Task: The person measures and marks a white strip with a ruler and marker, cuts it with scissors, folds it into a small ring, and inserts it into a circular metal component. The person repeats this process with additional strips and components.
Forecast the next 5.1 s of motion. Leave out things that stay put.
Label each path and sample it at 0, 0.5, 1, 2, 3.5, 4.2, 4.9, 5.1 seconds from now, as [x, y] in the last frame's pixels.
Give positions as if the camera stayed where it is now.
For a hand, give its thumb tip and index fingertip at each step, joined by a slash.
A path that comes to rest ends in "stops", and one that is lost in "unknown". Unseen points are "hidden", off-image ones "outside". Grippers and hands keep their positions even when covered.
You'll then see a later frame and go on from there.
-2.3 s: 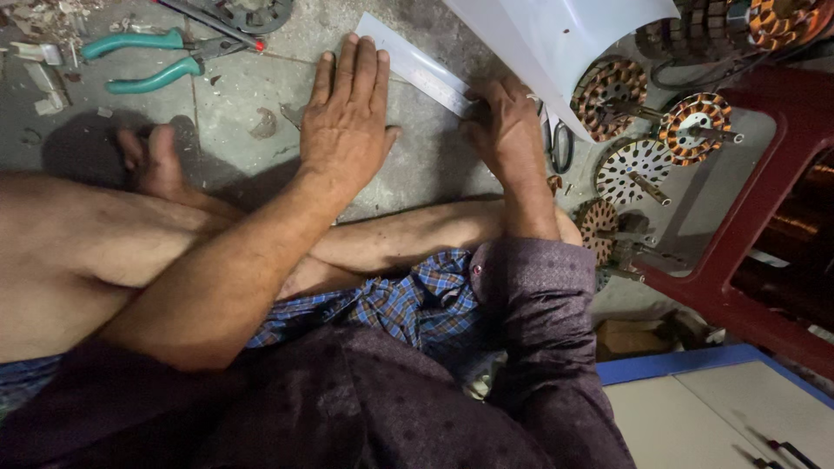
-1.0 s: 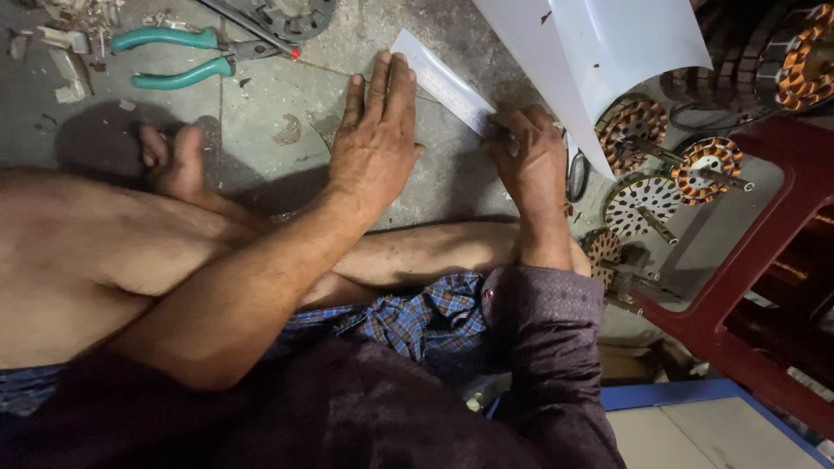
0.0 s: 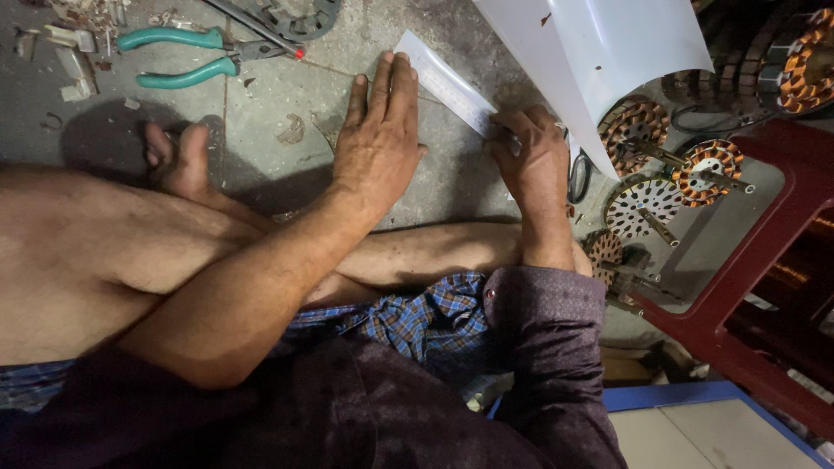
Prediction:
grey marker with red end: [258, 29] [258, 29] [208, 17] [459, 147] [487, 78] stops
red marker cap: hidden outside [163, 0] [436, 137] stops
left hand: [425, 151]/[406, 72] [415, 128]/[409, 75] [434, 145]/[408, 71] [423, 149]/[410, 69] [410, 131]/[407, 68] [414, 138]/[409, 71] [407, 128]/[407, 70] [415, 140]/[408, 70]
right hand: [488, 143]/[494, 115] [408, 112]/[407, 83] [236, 41]/[231, 10] [457, 154]/[449, 138] [449, 74]/[454, 60] stops

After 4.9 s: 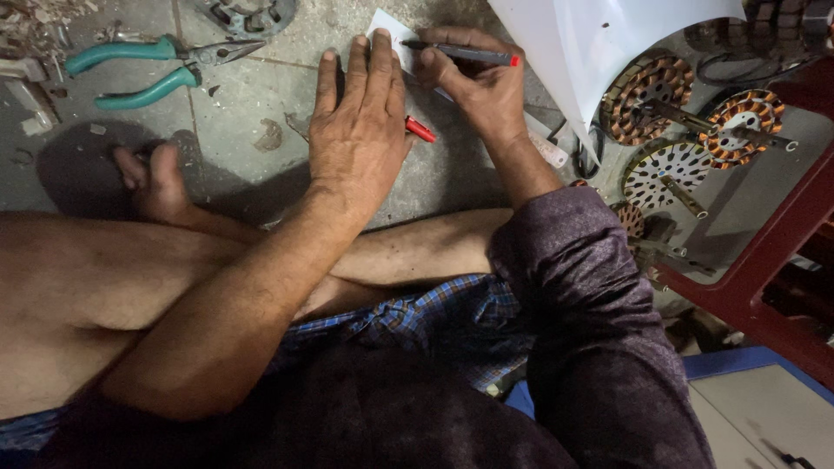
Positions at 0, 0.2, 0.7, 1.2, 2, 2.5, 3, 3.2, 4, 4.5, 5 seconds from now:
steel ruler: [451, 96] [451, 96] [451, 96] [451, 96] [451, 96] [451, 96] [451, 96] [451, 96] [451, 96] [451, 96] [462, 84]
grey marker with red end: [469, 53] [470, 52] [472, 52] [471, 52] [497, 50] [540, 105] [539, 145] [541, 145] [510, 145] [463, 122] [376, 161]
red marker cap: [421, 129] [421, 129] [421, 129] [421, 130] [420, 130] [439, 128] [429, 119] [431, 128] [439, 142] [408, 133] [332, 172]
left hand: [393, 118]/[385, 55] [404, 131]/[386, 54] [394, 119]/[385, 57] [394, 116]/[386, 54] [395, 119]/[389, 53] [426, 124]/[418, 119] [427, 153]/[412, 134] [425, 165]/[427, 141] [439, 177]/[441, 158] [417, 171]/[412, 153] [362, 76]/[384, 30]
right hand: [429, 57]/[431, 39] [431, 53]/[434, 33] [433, 53]/[435, 35] [431, 52]/[433, 35] [456, 46]/[455, 26] [505, 104]/[508, 83] [512, 153]/[529, 129] [512, 157]/[535, 133] [475, 168]/[481, 158] [447, 152]/[455, 145] [521, 144]/[527, 131]

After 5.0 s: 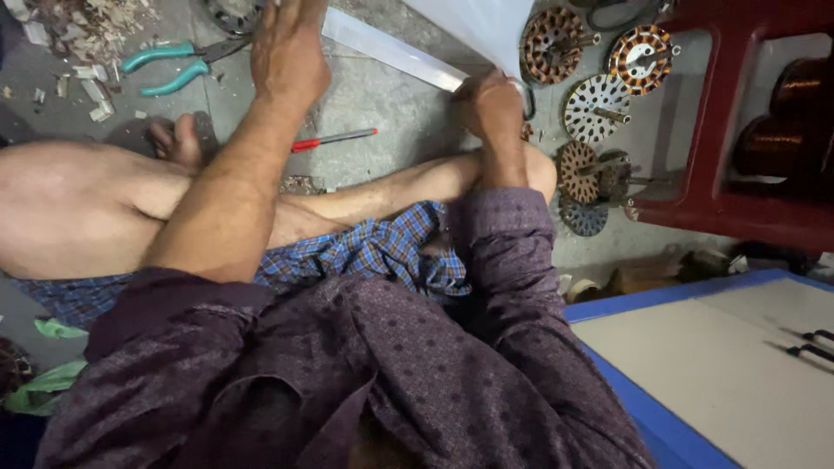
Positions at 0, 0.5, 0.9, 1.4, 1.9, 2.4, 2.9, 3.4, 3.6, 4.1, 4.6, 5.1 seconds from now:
steel ruler: [410, 63] [400, 75] [399, 105] stops
long white strip: [391, 43] [393, 50] [392, 52] [367, 62] [372, 65] [370, 64] [382, 58] [372, 45] [374, 70] [382, 144] [427, 199] [501, 244]
black-handled scissors: [524, 94] [524, 94] [524, 94] [524, 94] [524, 94] [524, 94] [524, 94] [496, 74] [498, 74] [421, 178] [398, 290] [430, 284]
left hand: [311, 49]/[320, 8] [319, 56]/[324, 34] [322, 64]/[322, 28] [337, 65]/[315, 12] [342, 69]/[330, 38] [341, 67]/[326, 38] [342, 58]/[333, 42] [338, 66]/[342, 33] [326, 117]/[324, 71] [310, 196]/[300, 154] [358, 258]/[350, 222] [428, 287]/[421, 255]
right hand: [469, 97]/[472, 86] [437, 82]/[461, 59] [420, 83]/[435, 60] [402, 82]/[399, 55] [399, 91]/[394, 53] [398, 87]/[391, 45] [425, 70]/[424, 54] [487, 92]/[503, 78] [490, 95]/[503, 81] [442, 194]/[420, 167] [391, 360]/[403, 254] [398, 351]/[433, 260]

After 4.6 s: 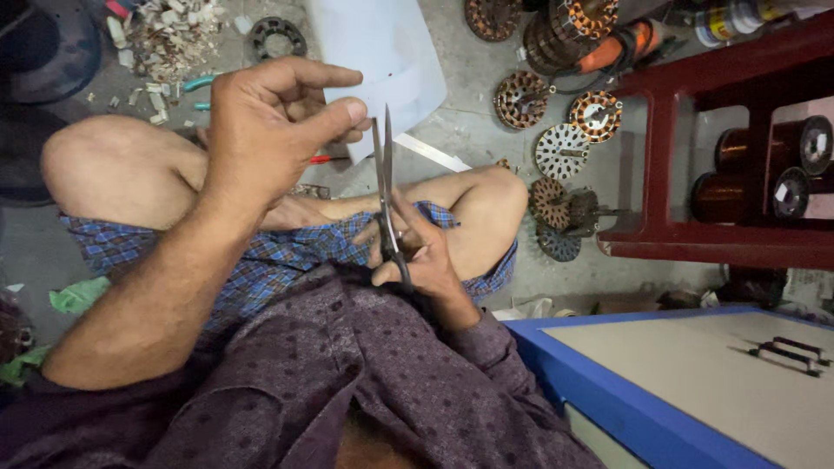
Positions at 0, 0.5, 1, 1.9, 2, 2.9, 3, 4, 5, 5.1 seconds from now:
long white strip: [409, 83] [458, 100] [463, 97] [472, 94] [473, 94] [383, 97] [383, 97] hidden hidden hidden
black-handled scissors: [386, 198] [413, 191] [415, 187] [419, 189] [419, 189] [471, 120] [461, 114] stops
large curled white sheet: [380, 52] [380, 52] [380, 52] [380, 52] [380, 52] [380, 52] [380, 52] [480, 44] [562, 8] [534, 6]
small white strip piece: hidden hidden hidden hidden hidden [345, 121] [335, 130] [283, 157] [292, 146] [298, 146]
left hand: [357, 108]/[355, 79] [405, 116]/[401, 89] [408, 113]/[404, 87] [408, 115]/[404, 88] [407, 117]/[404, 89] [349, 128]/[356, 104] [335, 136]/[338, 108] [276, 158]/[272, 141] [284, 155]/[281, 131] [290, 154]/[286, 131]
right hand: [375, 283]/[392, 188] [381, 275]/[416, 186] [383, 271]/[417, 181] [384, 265]/[421, 178] [384, 264]/[421, 179] [446, 129]/[476, 114] [443, 134]/[470, 119] [495, 77]/[495, 74] [582, 20]/[585, 11] [558, 3]/outside

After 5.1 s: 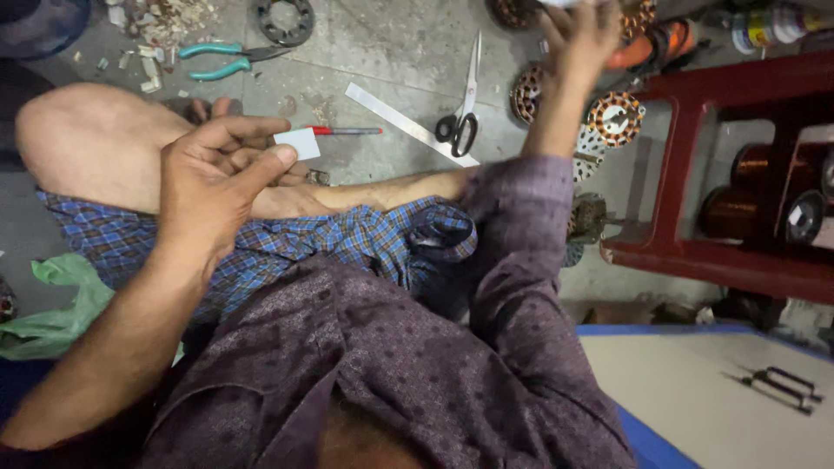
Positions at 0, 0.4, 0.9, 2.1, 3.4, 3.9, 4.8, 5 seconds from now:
large curled white sheet: [567, 3] [476, 113] stops
small white strip piece: [297, 145] [347, 156] [367, 192] [370, 224] [373, 227] [371, 225] [392, 210] [390, 215]
left hand: [287, 153]/[285, 126] [336, 163]/[337, 135] [352, 201]/[354, 177] [365, 227]/[365, 215] [369, 226]/[367, 215] [371, 223]/[365, 213] [370, 221]/[372, 203] [375, 223]/[376, 208]
right hand: [589, 0]/outside [418, 152]/[420, 113] [381, 198]/[382, 170] [382, 224]/[385, 207] [386, 221]/[391, 209] [385, 222]/[392, 210] [404, 222]/[414, 199] [401, 222]/[405, 205]

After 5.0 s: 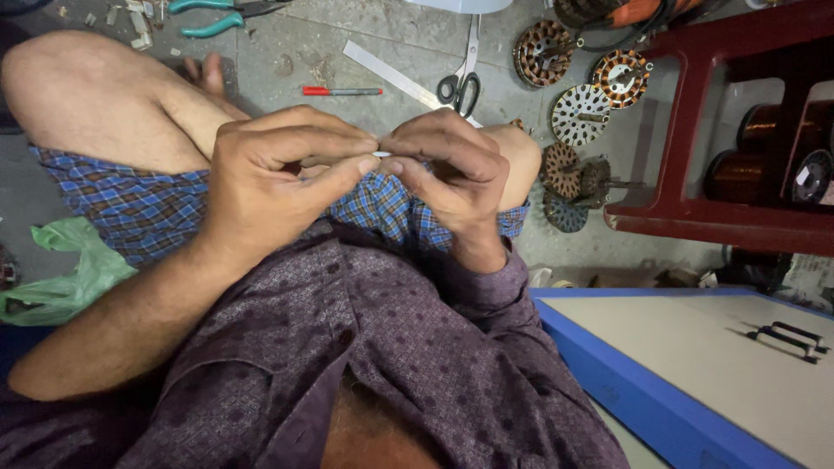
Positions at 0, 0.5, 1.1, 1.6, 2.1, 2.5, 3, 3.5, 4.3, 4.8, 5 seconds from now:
small white strip piece: [380, 154] [382, 160] [387, 161] [375, 161] [389, 148] [397, 179] [393, 216] hidden hidden hidden hidden
left hand: [365, 162]/[366, 144] [376, 164]/[374, 150] [374, 164]/[374, 153] [361, 156]/[361, 148] [383, 166]/[371, 137] [384, 184]/[377, 164] [390, 225]/[383, 205] [394, 436]/[400, 421] outside outside outside
right hand: [393, 163]/[396, 143] [387, 165]/[398, 147] [390, 165]/[403, 152] [393, 163]/[396, 150] [402, 155]/[406, 121] [404, 182]/[417, 165] [404, 211]/[416, 194] [517, 271]/[577, 353] outside/[558, 432] [589, 461]/[577, 450] [567, 457]/[564, 455]

